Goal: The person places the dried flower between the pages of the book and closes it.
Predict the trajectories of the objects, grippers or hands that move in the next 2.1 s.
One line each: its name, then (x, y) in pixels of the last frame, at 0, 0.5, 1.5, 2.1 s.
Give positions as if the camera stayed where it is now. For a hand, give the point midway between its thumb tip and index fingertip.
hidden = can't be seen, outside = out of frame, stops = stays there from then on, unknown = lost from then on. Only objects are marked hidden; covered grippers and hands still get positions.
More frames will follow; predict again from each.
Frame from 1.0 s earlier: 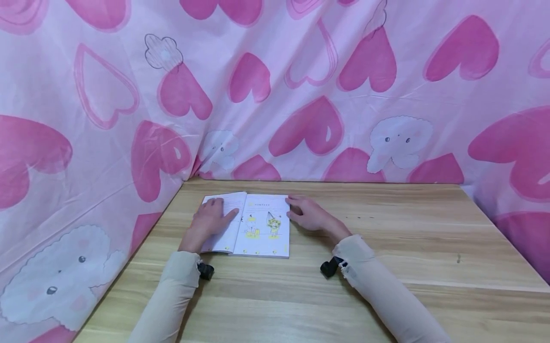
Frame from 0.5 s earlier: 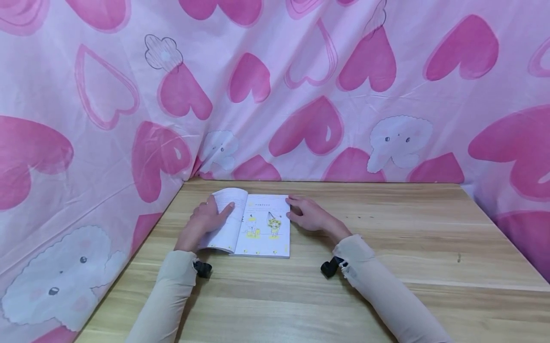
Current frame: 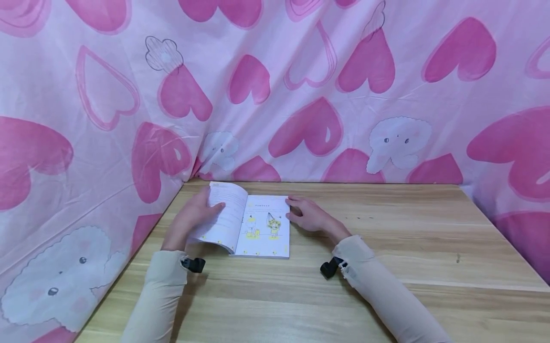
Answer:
book with orange cover: (246, 223) (246, 222) (262, 224) (261, 226)
left hand: (216, 196) (212, 186) (281, 210) (289, 219)

